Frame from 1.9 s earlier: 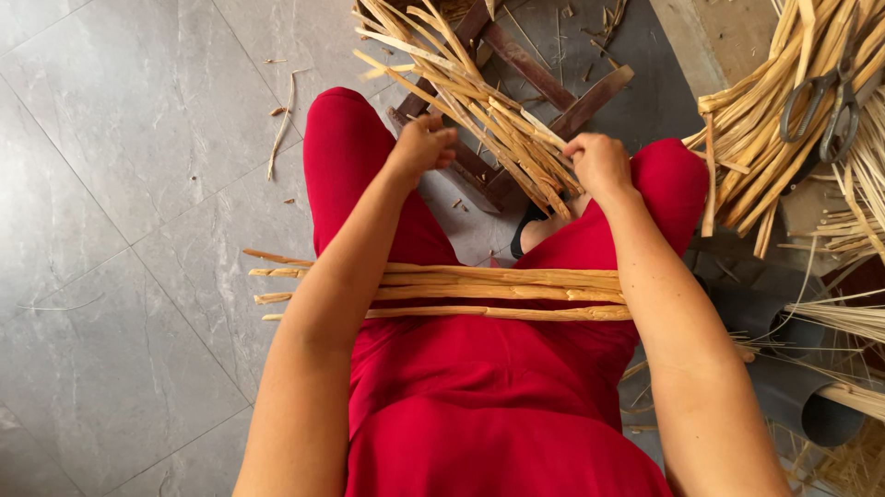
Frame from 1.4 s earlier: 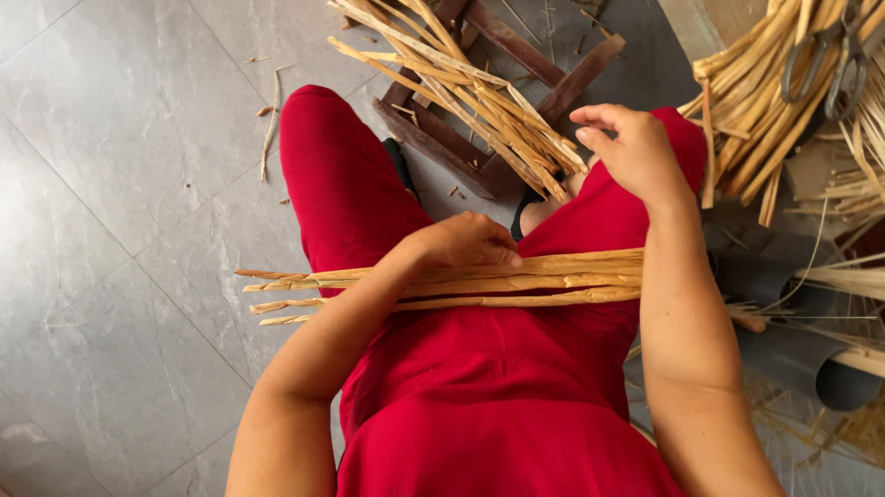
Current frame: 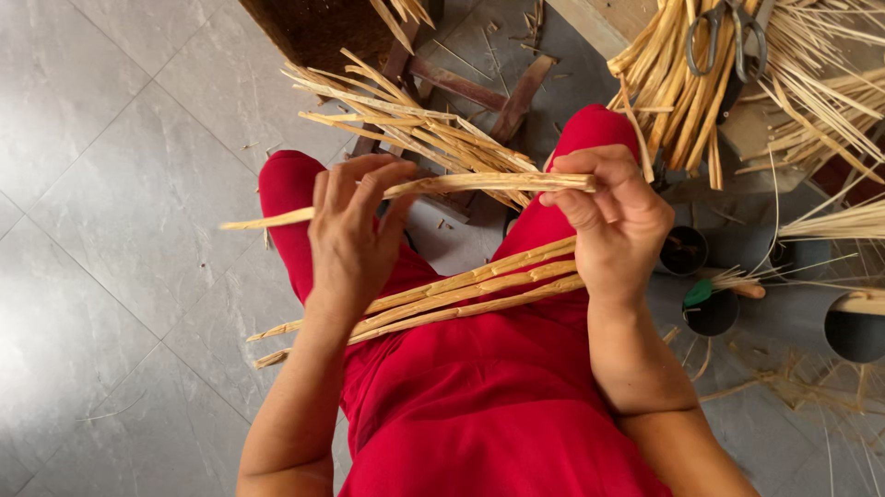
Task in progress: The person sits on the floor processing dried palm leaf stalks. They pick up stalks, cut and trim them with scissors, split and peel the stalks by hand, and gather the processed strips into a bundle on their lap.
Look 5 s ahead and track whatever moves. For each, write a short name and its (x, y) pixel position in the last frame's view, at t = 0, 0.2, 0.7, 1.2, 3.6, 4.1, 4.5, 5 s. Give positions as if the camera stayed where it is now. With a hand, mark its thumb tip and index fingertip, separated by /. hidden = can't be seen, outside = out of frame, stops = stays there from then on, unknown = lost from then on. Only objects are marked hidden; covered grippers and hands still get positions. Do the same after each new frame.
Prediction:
dried palm stalk: (412, 188) (375, 202) (338, 206) (328, 234) (662, 142) (343, 168) (344, 100) (393, 101)
left hand: (416, 200)/(415, 178) (490, 228)/(481, 211) (482, 203)/(459, 190) (454, 208)/(437, 209) outside (452, 212)/(439, 179) (371, 77)/(404, 41) (395, 133)/(389, 131)
right hand: (555, 192)/(565, 169) (513, 200)/(543, 173) (496, 194)/(503, 181) (478, 205)/(478, 197) (823, 100)/(814, 98) (474, 149)/(483, 131) (515, 131)/(525, 129) (506, 149)/(503, 142)

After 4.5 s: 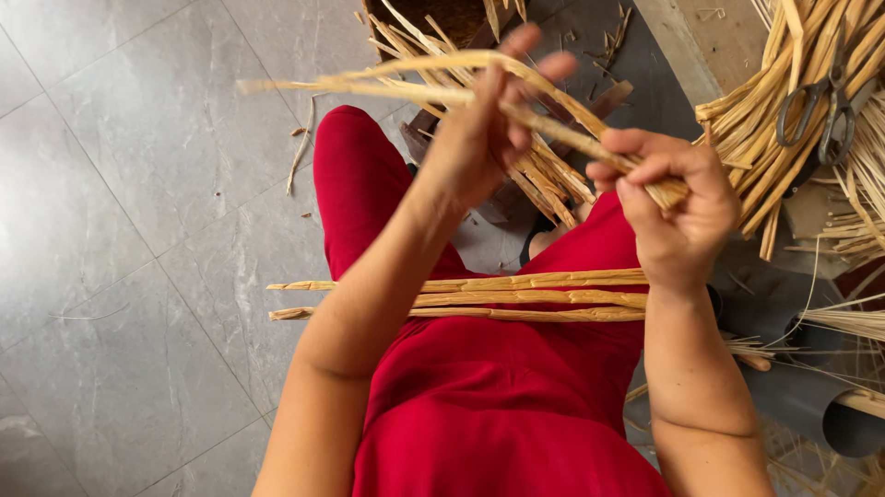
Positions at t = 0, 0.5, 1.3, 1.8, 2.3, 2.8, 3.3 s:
dried palm stalk: (477, 94) (473, 92) (512, 123) hidden hidden hidden hidden
dried palm stalk: (477, 283) (477, 283) (479, 292) (546, 253) (513, 236) (470, 250) (453, 262)
left hand: (489, 70)/(527, 41) (461, 123)/(451, 118) (532, 296)/(530, 286) (531, 245)/(538, 236) (599, 249)/(605, 231) (563, 229)/(557, 223) (545, 234)/(533, 235)
right hand: (623, 169)/(637, 170) (564, 169)/(562, 161) (696, 217)/(705, 196) (693, 251)/(692, 239) (611, 226)/(626, 212) (576, 220)/(594, 217) (572, 223)/(568, 220)

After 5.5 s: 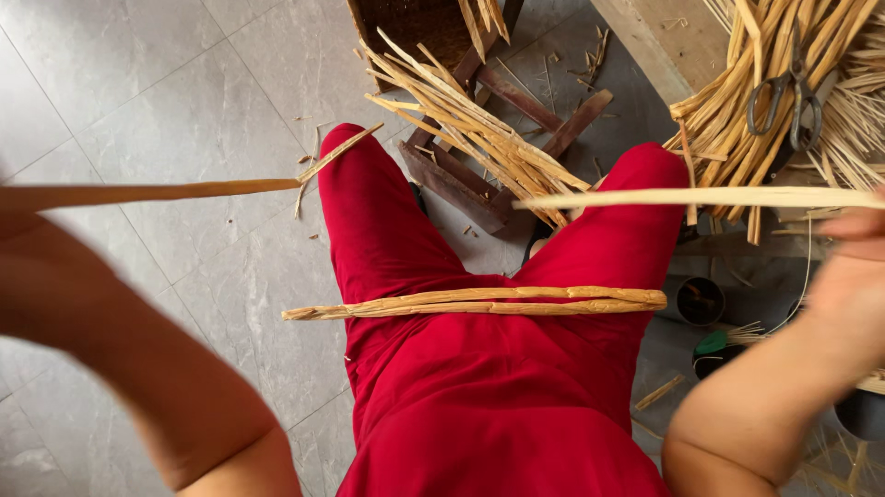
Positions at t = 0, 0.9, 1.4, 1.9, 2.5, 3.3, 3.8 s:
dried palm stalk: (747, 197) (501, 41) (467, 91) (490, 99) stops
dried palm stalk: (477, 294) (477, 294) (477, 294) (465, 303) (509, 241) (425, 201) (417, 220)
right hand: (863, 200)/(839, 195) (629, 120)/(630, 113) (560, 165)/(550, 162) (607, 172)/(602, 156) (669, 213)/(661, 193) (546, 186)/(554, 172) (533, 192)/(537, 183)

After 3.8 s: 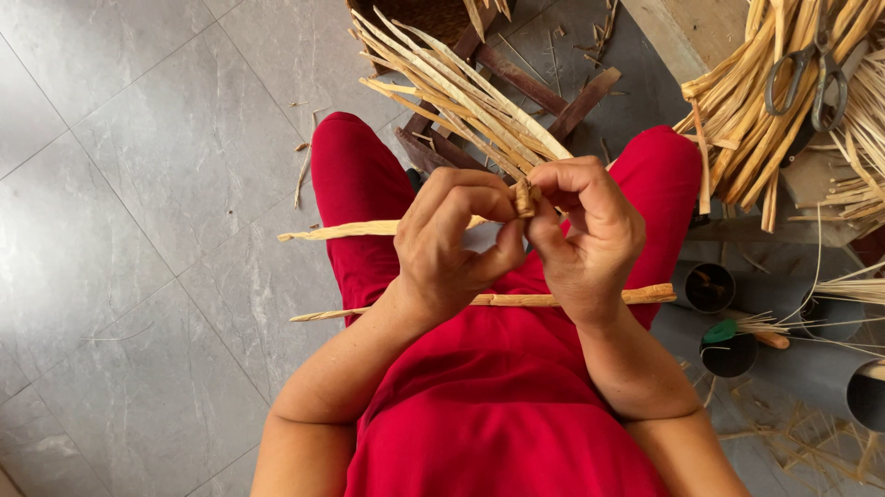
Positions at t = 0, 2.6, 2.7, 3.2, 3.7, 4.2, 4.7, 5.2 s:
dried palm stalk: (408, 225) (736, 163) (634, 198) (538, 136) (485, 70) (492, 102) stops
dried palm stalk: (484, 300) (484, 300) (484, 300) (484, 300) (484, 300) (471, 289) (526, 229) (516, 227)
right hand: (531, 191)/(534, 183) (868, 150)/(841, 145) (741, 186)/(710, 163) (683, 98)/(687, 96) (598, 124)/(598, 116) (580, 150)/(581, 140) (713, 212)/(702, 194) (540, 208)/(556, 174)

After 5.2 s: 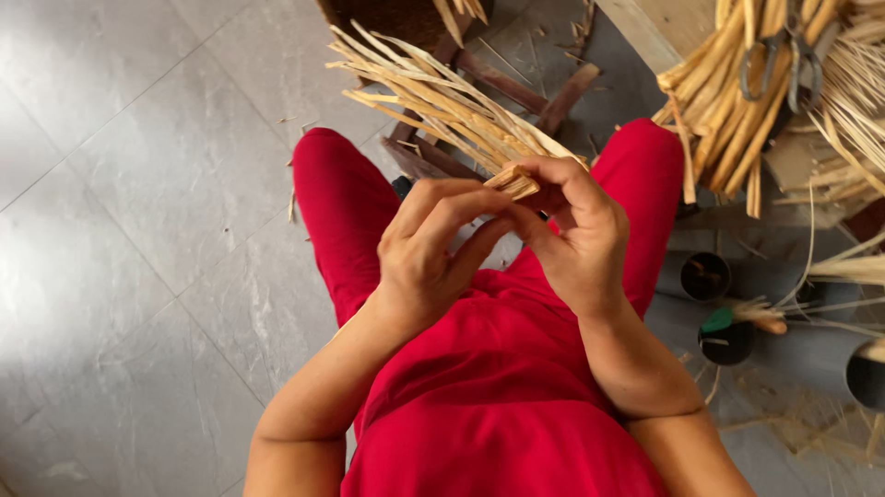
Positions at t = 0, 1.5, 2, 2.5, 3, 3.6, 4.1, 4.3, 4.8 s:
dried palm stalk: (463, 221) (412, 273) (470, 200) (549, 199) (694, 197) (506, 35) (447, 128) (457, 119) (453, 119)
left hand: (500, 222)/(489, 200) (489, 207)/(474, 202) (333, 186)/(341, 181) unknown
right hand: (511, 203)/(524, 169) (497, 200)/(499, 191) (622, 141)/(608, 135) unknown

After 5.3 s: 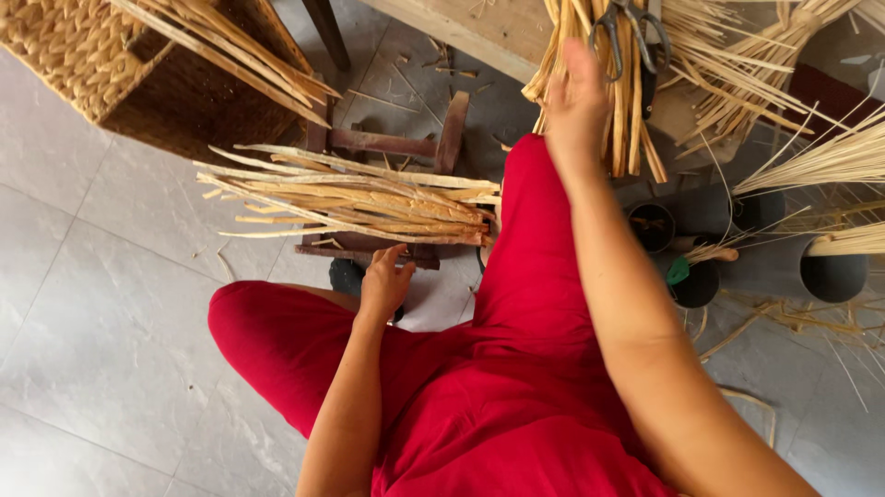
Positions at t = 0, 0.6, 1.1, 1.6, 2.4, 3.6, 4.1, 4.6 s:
metal scissors: (621, 7) (624, 14) (624, 17) (682, 17) (703, 32) stops
bunch of dried palm stalks: (588, 41) (588, 41) (588, 41) (588, 41) (601, 4) hidden outside (529, 37)
left hand: (417, 257)/(407, 236) (413, 248)/(409, 236) (414, 252)/(409, 239) (415, 254)/(409, 241) (417, 253)/(411, 239) (420, 234)/(417, 218) (434, 235)/(432, 220) (456, 195)/(426, 143)
right hand: (547, 70)/(564, 28) (625, 33)/outside (623, 48)/(644, 17) (681, 33)/(699, 6) (548, 22)/outside unknown

